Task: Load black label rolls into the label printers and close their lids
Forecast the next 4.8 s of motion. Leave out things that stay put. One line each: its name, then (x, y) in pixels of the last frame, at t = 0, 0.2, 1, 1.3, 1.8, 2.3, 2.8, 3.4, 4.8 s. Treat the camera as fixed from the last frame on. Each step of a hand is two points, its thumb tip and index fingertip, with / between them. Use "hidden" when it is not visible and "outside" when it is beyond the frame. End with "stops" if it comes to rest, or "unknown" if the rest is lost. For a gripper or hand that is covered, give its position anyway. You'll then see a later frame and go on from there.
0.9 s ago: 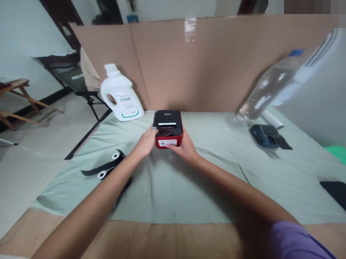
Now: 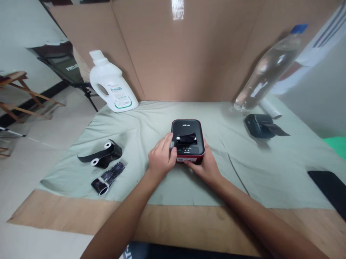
left hand: (173, 148)/(173, 135) (172, 148)/(173, 141) (175, 152)/(175, 152) (174, 147)/(174, 154) (174, 149)/(174, 147) (173, 144)/(166, 155) (173, 147)/(168, 157) (185, 139)/(186, 137) unknown
right hand: (185, 161)/(199, 136) (187, 161)/(205, 137) (188, 160)/(198, 145) (188, 160)/(198, 144) (189, 161)/(196, 142) (189, 161)/(195, 141) (190, 161)/(192, 143) (190, 161)/(194, 143) (187, 161)/(190, 145)

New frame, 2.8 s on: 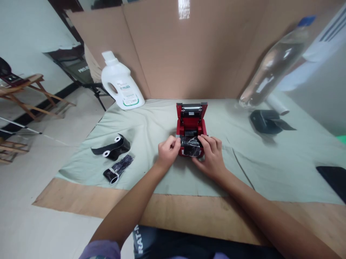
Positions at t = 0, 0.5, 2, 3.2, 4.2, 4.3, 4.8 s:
red and black label printer: (191, 133) (193, 132) (188, 133) (187, 134) (189, 133) (188, 134) (184, 129)
black label roll with white core: (112, 155) (112, 155) (112, 155) (112, 155) (112, 155) (112, 155) (143, 140)
black label roll with white core: (190, 135) (193, 133) hidden (71, 170) (89, 165) stops
left hand: (179, 139)/(175, 149) (190, 133)/(191, 132) unknown
right hand: (195, 154)/(198, 135) (195, 153)/(200, 136) (192, 153)/(196, 137) (192, 154)/(196, 138) (192, 154)/(196, 139) (193, 153)/(196, 139) (195, 142)/(190, 136)

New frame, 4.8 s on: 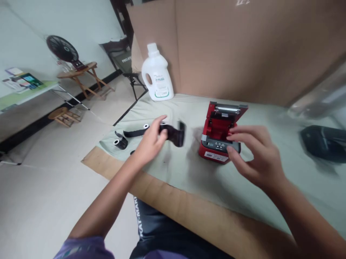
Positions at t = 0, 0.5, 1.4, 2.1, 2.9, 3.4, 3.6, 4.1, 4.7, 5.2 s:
black label roll with white core: (171, 133) (212, 138) (236, 127) (219, 138) (219, 146) (218, 155) stops
left hand: (165, 130)/(165, 117) (218, 144)/(217, 129) (227, 167)/(219, 181) (224, 155)/(224, 170) (222, 161)/(219, 173) (222, 161)/(218, 177) (223, 162)/(218, 179) (216, 157)/(212, 173) (205, 132)/(197, 142) (208, 136)/(201, 140)
right hand: (228, 147)/(225, 140) (233, 127)/(228, 123) (244, 124)/(237, 123) (219, 131)/(215, 134) (241, 108)/(241, 113) (235, 136)/(239, 122) stops

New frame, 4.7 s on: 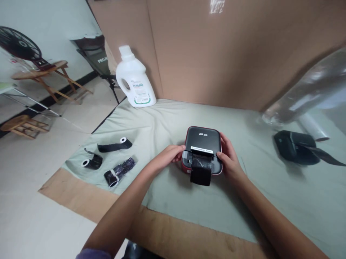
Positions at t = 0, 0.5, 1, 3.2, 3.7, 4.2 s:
red and black label printer: (202, 150) (202, 149) (203, 149) (136, 112) (139, 114) (139, 114)
left hand: (186, 146)/(179, 157) (190, 151)/(183, 155) (190, 147)/(181, 156) (125, 116)/(129, 110) (129, 124)/(127, 126) (135, 138)/(136, 132)

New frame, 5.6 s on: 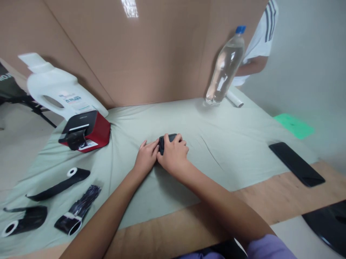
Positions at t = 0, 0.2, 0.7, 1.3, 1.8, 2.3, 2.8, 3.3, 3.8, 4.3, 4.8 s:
small dark blue label printer: (168, 144) (167, 145) (173, 151) (172, 151) (172, 150) (172, 151) (172, 151) (172, 150) (171, 150) (171, 148) (173, 152)
black label roll with white core: hidden hidden hidden hidden hidden hidden hidden (171, 148) (171, 148) (172, 144) (158, 139)
left hand: (157, 146)/(162, 140) (158, 147)/(163, 141) (159, 146)/(161, 143) (159, 148)/(159, 151) (159, 149)/(158, 152) (161, 157)/(165, 149) (156, 159)/(165, 145) (157, 149)/(161, 138) (158, 144)/(163, 137) (170, 148)/(172, 145) (154, 143)/(151, 142)
right hand: (158, 150)/(165, 137) (158, 152)/(166, 137) (181, 148)/(179, 138) (181, 148)/(178, 139) (181, 148)/(179, 139) (181, 148)/(179, 139) (181, 148)/(178, 139) (180, 148)/(178, 140) (180, 148)/(178, 139) (181, 148)/(178, 140) (181, 149)/(178, 143)

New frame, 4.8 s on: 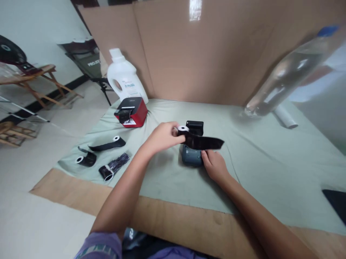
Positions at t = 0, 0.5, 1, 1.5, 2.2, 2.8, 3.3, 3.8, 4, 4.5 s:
black label roll with white core: (184, 135) (110, 147) (109, 152) stops
crinkled black label roll with wide core: (106, 173) (106, 173) (106, 173) (103, 176) (182, 151) (189, 143) (190, 143) (192, 144) (192, 145) hidden
left hand: (180, 137)/(178, 136) (115, 147)/(106, 154) (105, 155)/(90, 155) (111, 173)/(114, 165) (184, 141)/(177, 157) (186, 155)/(183, 149) (189, 163)/(191, 150) (190, 159)/(193, 150) (190, 159)/(194, 153) (190, 162)/(194, 156)
right hand: (202, 152)/(200, 145) (202, 150)/(203, 142) (202, 150)/(202, 142) (201, 150)/(201, 141) (185, 152)/(180, 149) (195, 141)/(190, 143) (197, 140)/(192, 140) (200, 127)/(195, 120) (200, 134)/(195, 130) (195, 142)/(196, 139)

